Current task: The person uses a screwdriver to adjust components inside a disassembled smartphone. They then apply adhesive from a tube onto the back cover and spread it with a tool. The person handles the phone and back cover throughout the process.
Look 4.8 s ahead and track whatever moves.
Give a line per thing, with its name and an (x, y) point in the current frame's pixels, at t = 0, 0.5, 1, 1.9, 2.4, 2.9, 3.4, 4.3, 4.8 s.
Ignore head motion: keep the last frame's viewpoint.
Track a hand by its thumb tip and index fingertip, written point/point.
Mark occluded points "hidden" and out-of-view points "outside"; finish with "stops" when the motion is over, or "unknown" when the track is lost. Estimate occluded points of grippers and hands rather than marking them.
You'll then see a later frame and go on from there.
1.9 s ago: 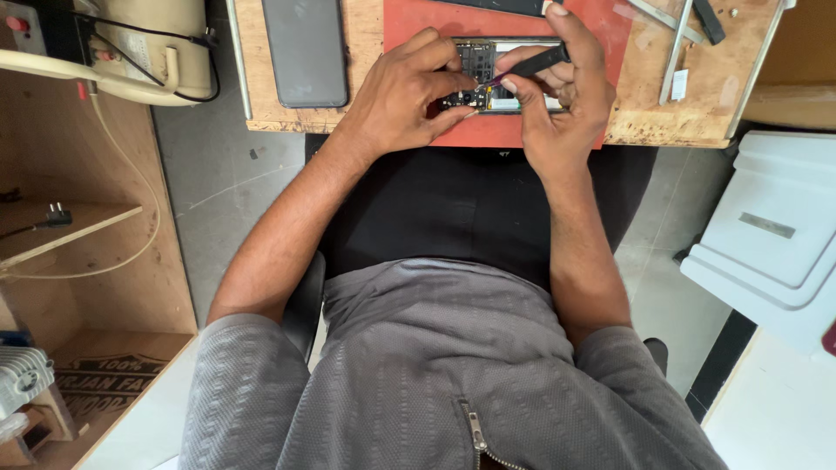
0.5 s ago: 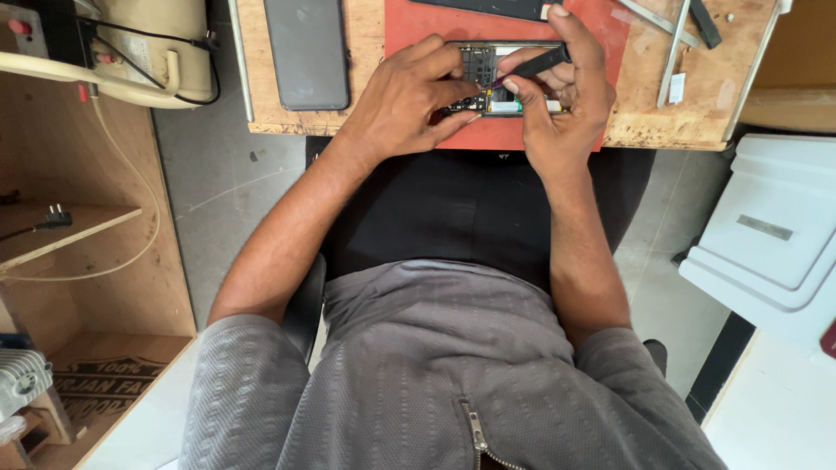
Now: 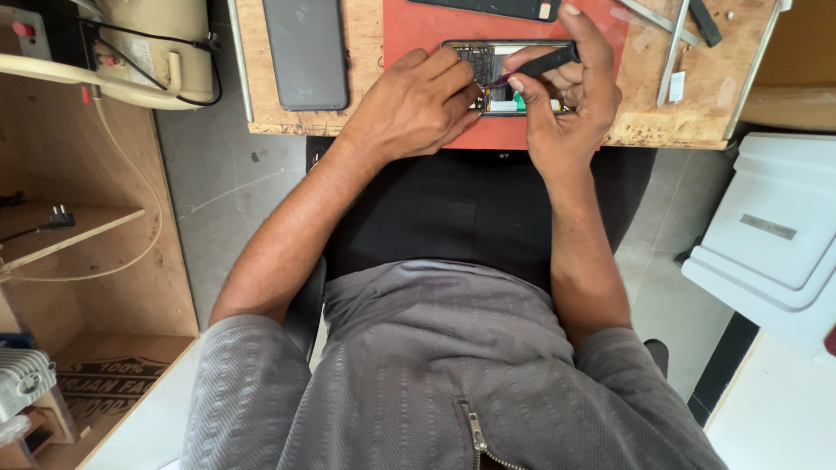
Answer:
black and purple screwdriver: (538, 64) (547, 63) (534, 66) (531, 66) (533, 65) (530, 66) (521, 71) (509, 76) (501, 86)
left hand: (474, 115)/(469, 90) (470, 114)/(468, 81) (468, 116)/(465, 79) (465, 119)/(468, 83) (467, 120)/(468, 87) (469, 121)/(467, 84) (470, 120)/(467, 84) (438, 4)/outside unknown
right hand: (513, 69)/(569, 17) (519, 66)/(587, 10) (508, 70)/(568, 18) (509, 70)/(563, 16) (510, 68)/(566, 19) (506, 70)/(562, 16) (500, 74)/(541, 24) (483, 76)/(522, 30) (495, 84)/(484, 51)

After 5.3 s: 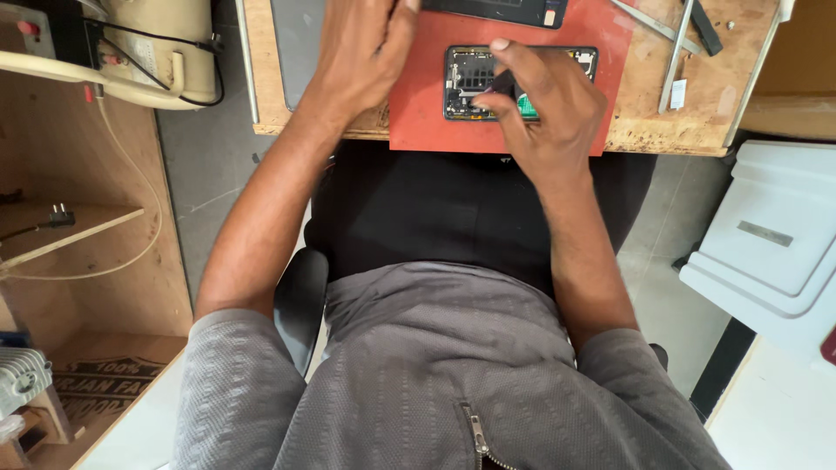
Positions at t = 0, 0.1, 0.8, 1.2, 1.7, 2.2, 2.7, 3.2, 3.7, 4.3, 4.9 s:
black and purple screwdriver: (500, 84) (500, 87) (544, 48) (532, 48) (522, 50) (521, 50) (523, 49) (532, 48) (524, 53) stops
left hand: outside/(398, 10) (392, 12)/(388, 25) (443, 75)/(437, 71) (447, 87)/(456, 73) (431, 80)/(435, 66) (436, 102)/(447, 75) (438, 99)/(448, 77) (441, 100)/(443, 78) (437, 100)/(437, 82) (440, 104)/(444, 85) (435, 105)/(442, 87)
right hand: (476, 96)/(504, 49) (486, 87)/(494, 46) (513, 53)/outside (504, 53)/outside (495, 54)/(568, 1) (496, 55)/(570, 4) (495, 56)/outside (502, 55)/(587, 3) (498, 58)/(575, 3) (499, 56)/(577, 2) (496, 60)/(567, 6)

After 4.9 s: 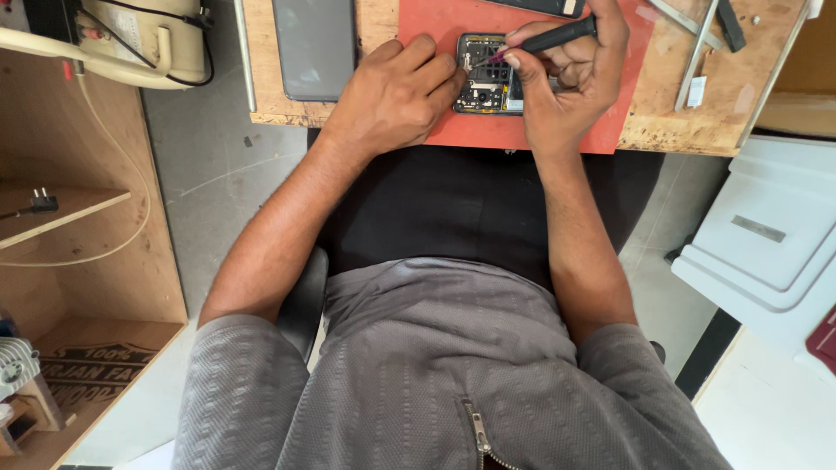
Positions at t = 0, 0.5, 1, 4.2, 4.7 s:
black and purple screwdriver: (541, 40) (483, 68) (488, 41) hidden hidden
left hand: (445, 93)/(453, 74) (443, 93)/(452, 72) (449, 92)/(454, 75) (441, 96)/(468, 59) (441, 97)/(468, 62)
right hand: (512, 46)/outside (502, 73)/(473, 27) (487, 52)/outside unknown

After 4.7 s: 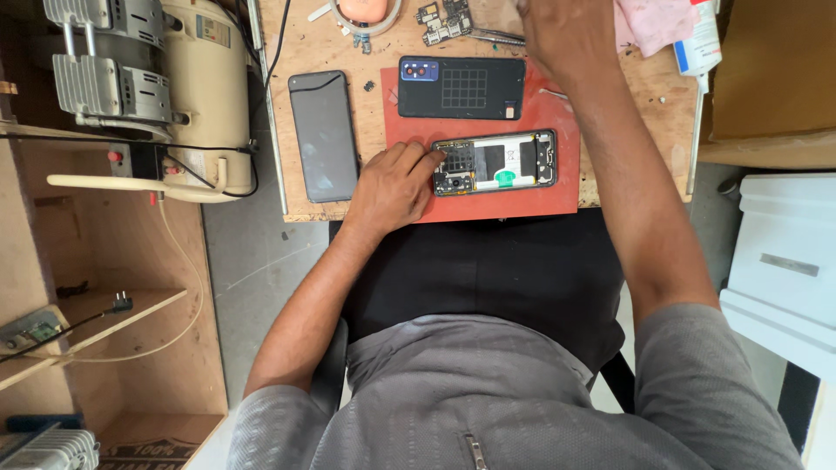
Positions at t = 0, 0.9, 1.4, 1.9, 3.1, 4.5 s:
dark phone back cover: (461, 87) (455, 84) (554, 138) (469, 140) (487, 114) (476, 111)
small square phone component: (511, 112) (494, 191) (482, 245) (427, 336) (423, 331) (329, 123)
left hand: (426, 181)/(440, 155) (425, 177)/(439, 152) (431, 171)/(439, 142) (400, 130)/(433, 130) (424, 334)/(426, 327) (433, 139)/(427, 99)
right hand: (530, 12)/(531, 9) (471, 116)/(475, 54) (534, 179)/(550, 128) (468, 133)/(466, 104) (491, 101)/(494, 78) (473, 117)/(482, 87)

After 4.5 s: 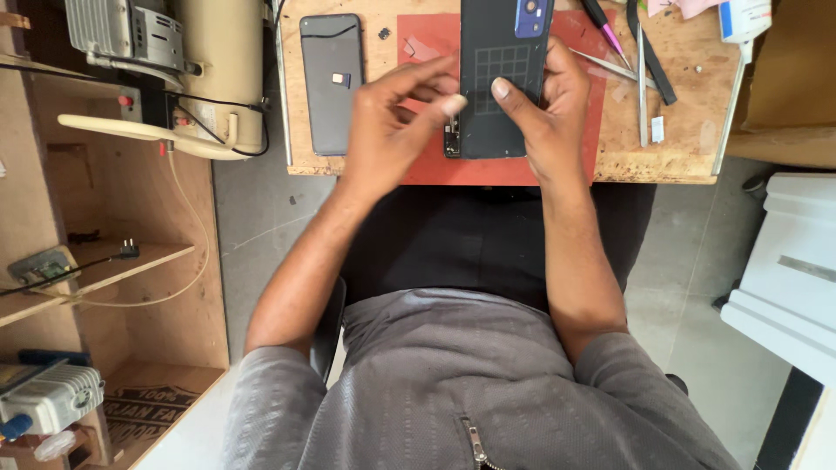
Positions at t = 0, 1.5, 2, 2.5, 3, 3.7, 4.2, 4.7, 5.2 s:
dark phone back cover: (503, 72) (412, 139) (425, 159) (392, 138) (394, 135) (379, 131) (371, 129) (375, 131) (310, 112)
red and white adhesive tube: (745, 16) (749, 4) (458, 76) (410, 68) (417, 63) (414, 61) (395, 56) (395, 57) (312, 28)
small white tube cap: (746, 52) hidden hidden (487, 89) (498, 85) (485, 91) (482, 87) (480, 86) (536, 71)
left hand: (453, 102)/(449, 57) (350, 84)/(422, 44) (394, 158)/(441, 55) (369, 113)/(392, 43) (376, 111)/(398, 33) (346, 96)/(378, 26) (345, 105)/(369, 20) (359, 119)/(382, 32) (275, 96)/outside
right hand: (498, 81)/(510, 48) (730, 19)/outside (513, 107)/(516, 65) (479, 86)/(479, 86) (489, 85)/(490, 69) (484, 98)/(476, 88) (482, 93)/(479, 68) (477, 88)/(471, 76) (536, 74)/(530, 65)

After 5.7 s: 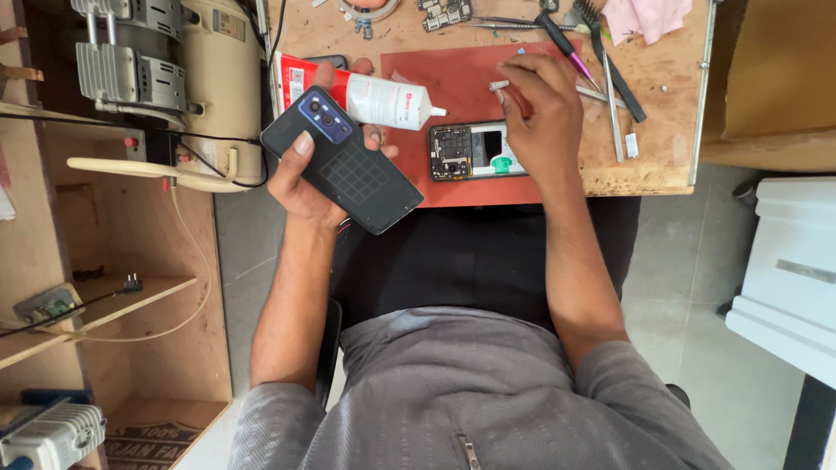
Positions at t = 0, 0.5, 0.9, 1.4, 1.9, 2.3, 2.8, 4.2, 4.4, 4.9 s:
dark phone back cover: (342, 162) (358, 167) (373, 177) (361, 177) (338, 174) (342, 177) (358, 189) (351, 188) (354, 189) (355, 207)
red and white adhesive tube: (355, 94) (366, 102) (383, 115) (375, 117) (349, 109) (354, 112) (362, 128) (350, 124) (354, 126) (370, 140)
left hand: (304, 143)/(328, 61) (337, 158)/(355, 76) (366, 183)/(386, 106) (348, 181)/(373, 100) (302, 171)/(319, 90) (310, 176)/(329, 95) (352, 204)/(363, 134) (330, 200)/(336, 127) (338, 203)/(346, 132) (362, 227)/(376, 161)
right hand: (501, 94)/(499, 65) (465, 121)/(464, 110) (472, 130)/(482, 128) (474, 142)/(479, 134) (507, 131)/(507, 145) (465, 137)/(462, 126) (468, 133)/(467, 123) (476, 138)/(478, 114) (470, 138)/(473, 125) (474, 144)/(476, 137)

